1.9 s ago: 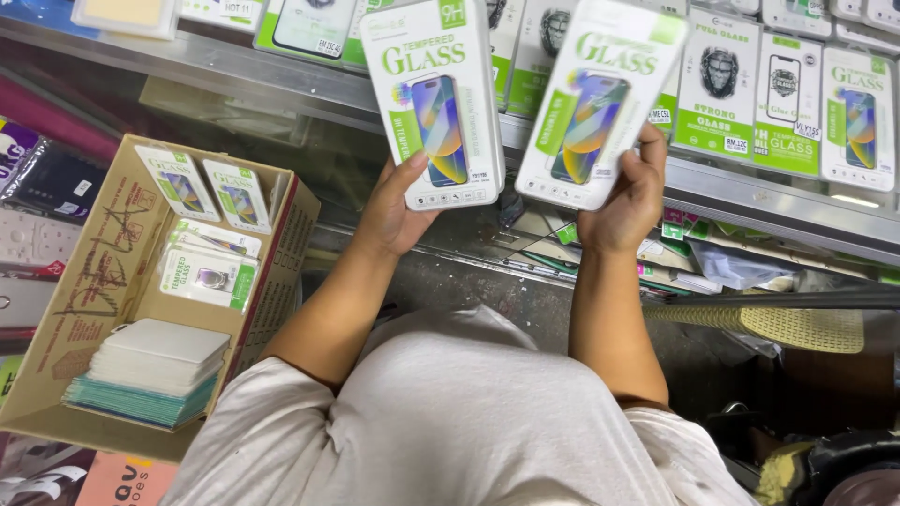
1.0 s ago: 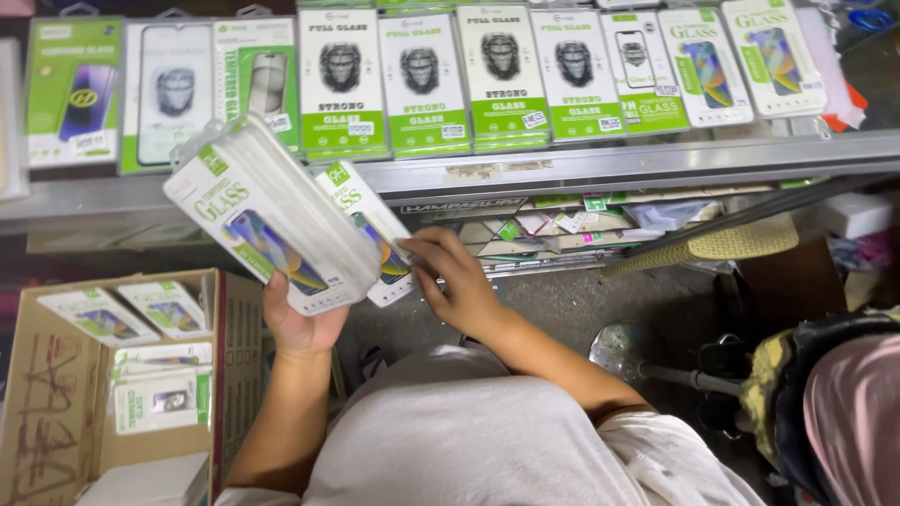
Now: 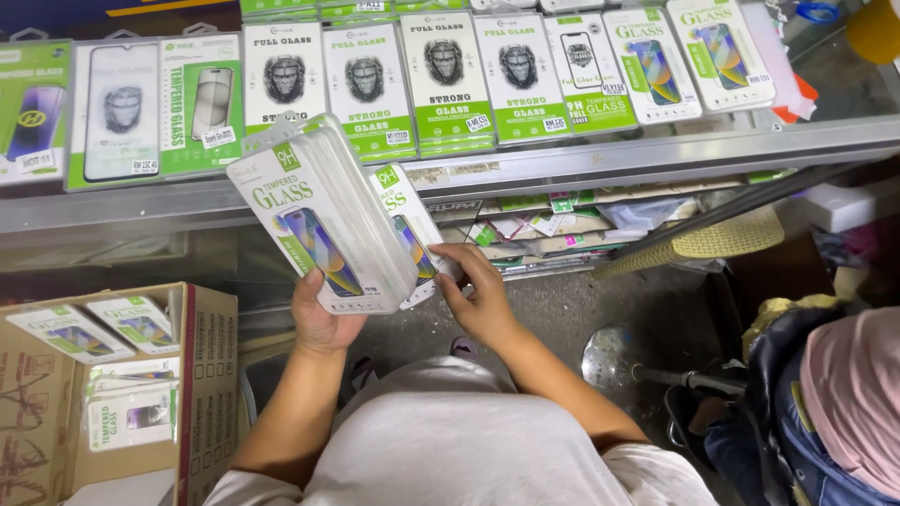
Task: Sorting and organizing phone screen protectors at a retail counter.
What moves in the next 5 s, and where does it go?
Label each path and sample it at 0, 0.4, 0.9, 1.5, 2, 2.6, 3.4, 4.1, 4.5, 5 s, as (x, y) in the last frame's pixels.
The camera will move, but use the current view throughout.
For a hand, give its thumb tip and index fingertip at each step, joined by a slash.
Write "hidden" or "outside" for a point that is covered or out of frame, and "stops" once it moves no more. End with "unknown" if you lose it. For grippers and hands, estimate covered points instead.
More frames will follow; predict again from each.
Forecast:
stack of tempered glass packs: (323, 218) (312, 224) (300, 235) (279, 255) (244, 278) (185, 317) (135, 347) (56, 394) (64, 387) (42, 382)
white and green tempered glass pack: (402, 232) (390, 233) (376, 234) (345, 245) (313, 270) (262, 309) (202, 339) (129, 355) (71, 360) outside
left hand: (315, 272)/(342, 226) (306, 278)/(333, 235) (292, 285)/(318, 242) (274, 302)/(297, 258) (242, 330)/(266, 280) (191, 375)/(210, 316) (139, 409)/(165, 339) (85, 449)/(98, 390) (73, 445)/(90, 381) (65, 439)/(83, 371)
right hand: (438, 278)/(431, 247) (428, 279)/(420, 250) (414, 275)/(402, 249) (395, 284)/(381, 260) (369, 304)/(352, 279) (326, 342)/(308, 311) (297, 383)/(254, 322) (234, 361)/(199, 329) (184, 363)/(150, 320) (130, 396)/(87, 363)

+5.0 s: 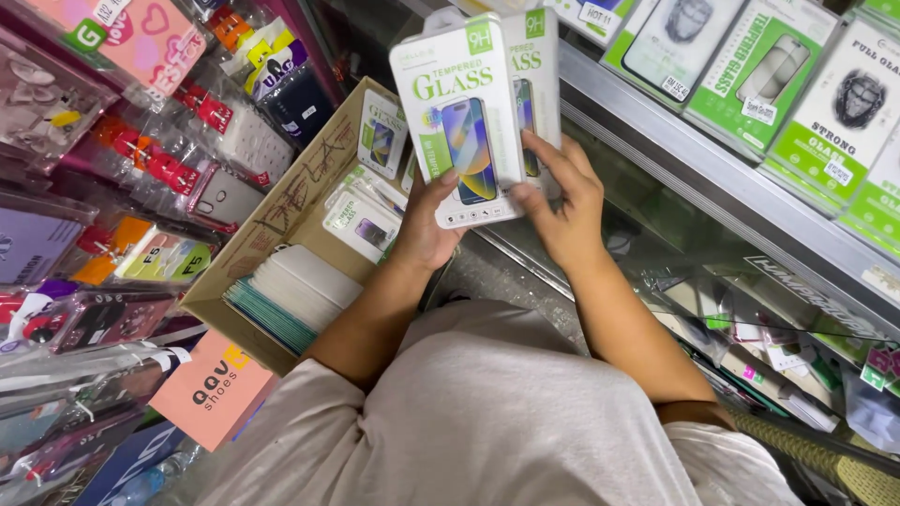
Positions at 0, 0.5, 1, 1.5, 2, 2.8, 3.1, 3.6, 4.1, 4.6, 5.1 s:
stack of tempered glass packs: (457, 122) (467, 127) (423, 158) (378, 145) (391, 158) (451, 110) (591, 112) (692, 173) (731, 193) (697, 206) (708, 217)
white and green tempered glass pack: (529, 101) (532, 103) (492, 134) (495, 72) outside outside outside outside outside outside hidden
white and green tempered glass pack: hidden hidden hidden hidden hidden hidden (594, 113) (695, 178) (732, 196) (699, 210) (711, 222)
left hand: (452, 176)/(463, 135) (464, 179)/(453, 137) (418, 203)/(430, 166) (376, 199)/(395, 162) (387, 204)/(397, 175) (438, 161)/(447, 126) (567, 162)/(566, 122) (658, 203)/(654, 173) (693, 222)/(691, 187) (652, 229)/(656, 204) (664, 238)/(664, 210)
right hand: (518, 183)/(527, 136) (512, 184)/(527, 149) (513, 210)/(508, 154) (486, 191)/(509, 114) outside (522, 98)/(539, 57) (597, 202)/(642, 155) (690, 254)/(728, 220) (715, 281)/(765, 237) (697, 291)/(736, 252) (705, 304)/(776, 259)

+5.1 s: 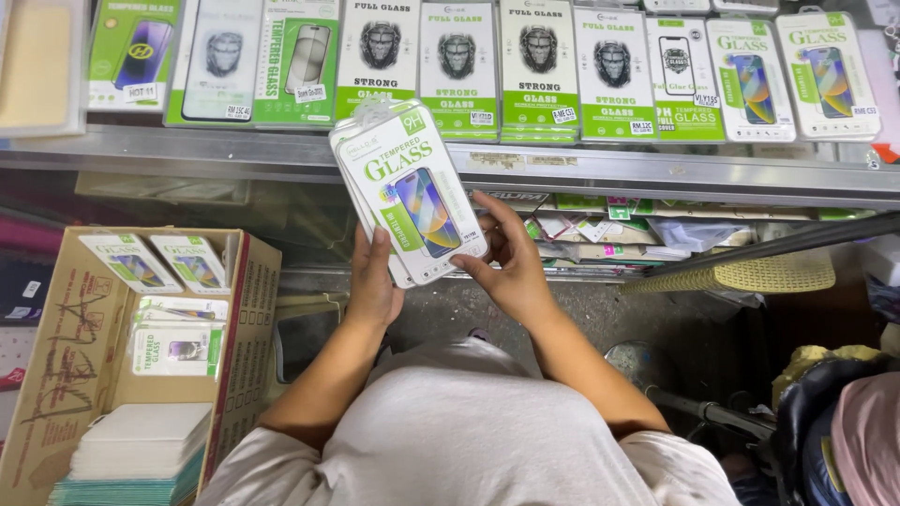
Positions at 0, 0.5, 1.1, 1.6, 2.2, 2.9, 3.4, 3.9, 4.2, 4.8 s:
stack of tempered glass packs: (408, 193) (408, 196) (464, 191) (517, 184) (567, 177) (618, 82) (658, 40) (678, 22) (676, 1) outside
white and green tempered glass pack: (413, 195) (423, 201) (504, 207) (573, 199) (635, 190) (795, 54) outside outside outside hidden
white and green tempered glass pack: hidden hidden hidden hidden hidden (628, 87) (668, 43) (695, 24) (712, 7) outside
left hand: (381, 232)/(387, 201) (385, 231)/(387, 200) (445, 224)/(445, 196) (497, 218)/(492, 192) (548, 211)/(538, 182) (597, 121)/(593, 94) (634, 66)/(617, 41) (660, 49)/(642, 27) (675, 33)/(640, 9) (637, 27)/(605, 11)
right hand: (454, 266)/(476, 197) (462, 269)/(474, 221) (524, 286)/(541, 231) (581, 280)/(599, 223) (618, 276)/(648, 216) (759, 156)/(797, 106) outside unknown

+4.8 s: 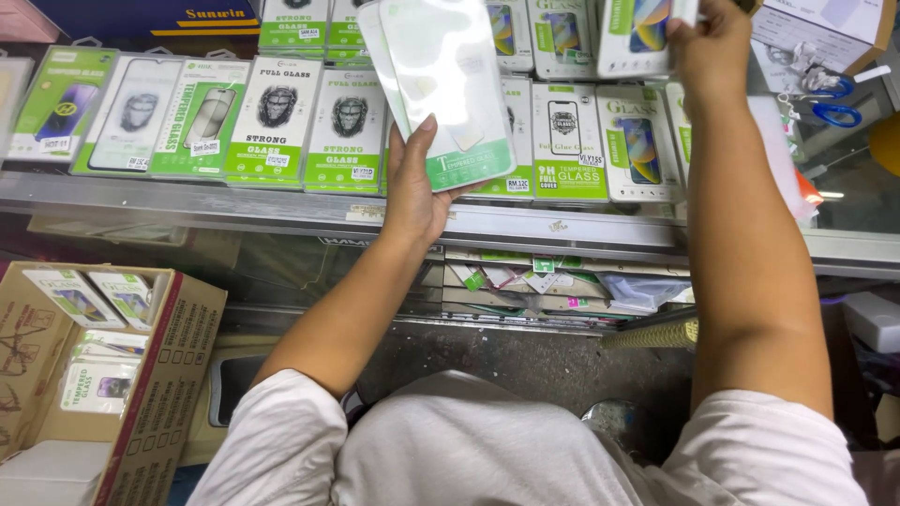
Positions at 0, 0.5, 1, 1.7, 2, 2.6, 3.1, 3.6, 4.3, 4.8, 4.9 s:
stack of tempered glass packs: (443, 87) (453, 87) (381, 106) (246, 162) (237, 181) (236, 259) (240, 276) (300, 272) (327, 283) (306, 295) (300, 296)
white and green tempered glass pack: (644, 25) (614, 18) (615, 36) (615, 36) (615, 36) hidden hidden hidden hidden hidden hidden
HBK screen protector pack with dark green band: (450, 87) (463, 91) (522, 84) (391, 133) (375, 156) (314, 247) (310, 267) (374, 267) (376, 272) (358, 269) (353, 269)
white and green 9H screen protector pack: hidden hidden (385, 108) (251, 164) (242, 183) (239, 263) (245, 279) (302, 276) (326, 286) (311, 296) (304, 297)
left hand: (428, 123)/(425, 101) (441, 128)/(432, 99) (349, 138)/(372, 113) (213, 203)/(235, 163) (211, 223)/(227, 184) (216, 302)/(238, 268) (224, 323)/(238, 285) (276, 315)/(289, 281) (303, 328)/(315, 295) (291, 335)/(302, 306) (284, 336)/(295, 306)
right hand: (663, 23)/outside (611, 8)/(603, 10) (542, 98)/(562, 71) (409, 157)/(431, 131) (393, 185)/(414, 161) (334, 284)/(341, 250) (337, 304)/(347, 263) (390, 305)/(414, 268) (380, 317)/(398, 277) (365, 318)/(368, 280) (360, 316)/(358, 283)

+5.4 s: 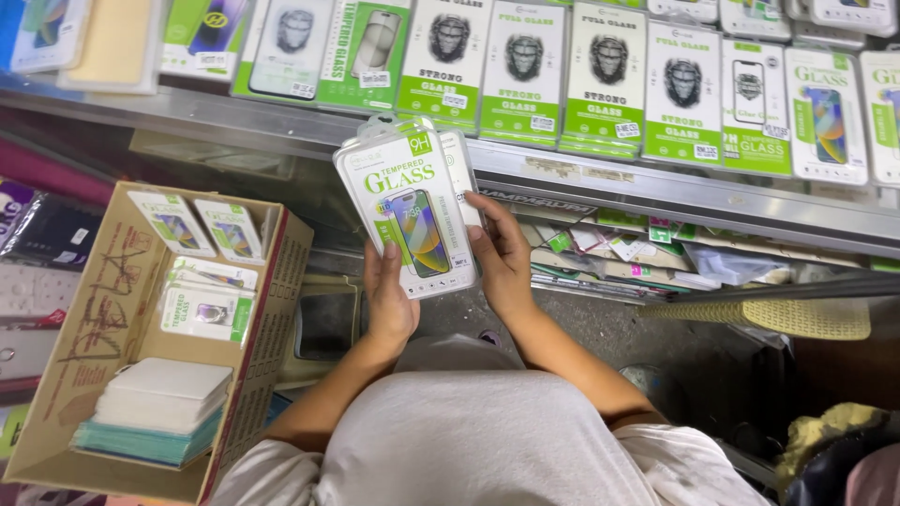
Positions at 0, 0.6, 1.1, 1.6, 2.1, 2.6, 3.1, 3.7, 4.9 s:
stack of tempered glass packs: (408, 208) (333, 210) (336, 203) (332, 173) (293, 174) (250, 204) (212, 212) (208, 220) (243, 217)
HBK screen protector pack with dark green band: (458, 183) hidden hidden hidden (353, 167) hidden hidden hidden hidden
white and green 9H screen protector pack: (408, 211) (342, 214) (354, 206) (361, 172) (468, 96) hidden hidden hidden hidden
left hand: (391, 246)/(396, 218) (328, 250)/(325, 222) (337, 243)/(329, 219) (326, 222)/(322, 200) (281, 224)/(288, 198) (249, 255)/(241, 218) (195, 262)/(207, 230) (235, 266)/(211, 238) (245, 255)/(213, 233)
right hand: (472, 231)/(472, 198) (392, 247)/(399, 210) (393, 245)/(407, 219) (441, 193)/(419, 191) (479, 158)/(493, 138) (343, 234)/(333, 206) (360, 189)/(380, 162) (312, 242)/(316, 210) (339, 251)/(343, 217)

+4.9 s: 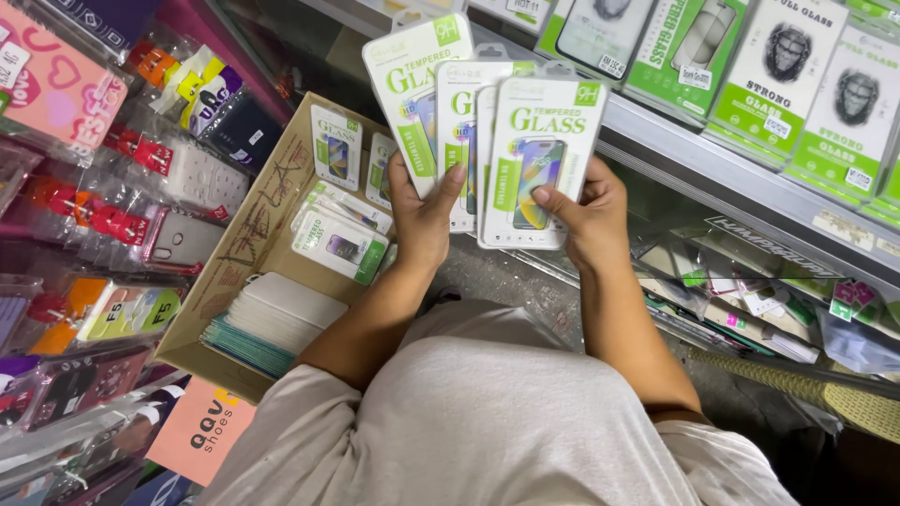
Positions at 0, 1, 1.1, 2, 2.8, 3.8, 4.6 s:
stack of tempered glass packs: (464, 134) (466, 173) (467, 174) (441, 148) (419, 146) (367, 142) (388, 144)
left hand: (456, 170)/(427, 142) (440, 191)/(437, 171) (440, 192)/(440, 175) (414, 168)/(413, 149) (417, 179)/(422, 146) (349, 173)/(371, 140) (386, 182)/(388, 138)
right hand: (539, 191)/(553, 159) (499, 207)/(508, 168) (496, 207)/(505, 169) (516, 154)/(494, 138) (512, 153)/(500, 125) (570, 127)/(523, 124) (498, 163)/(480, 146)

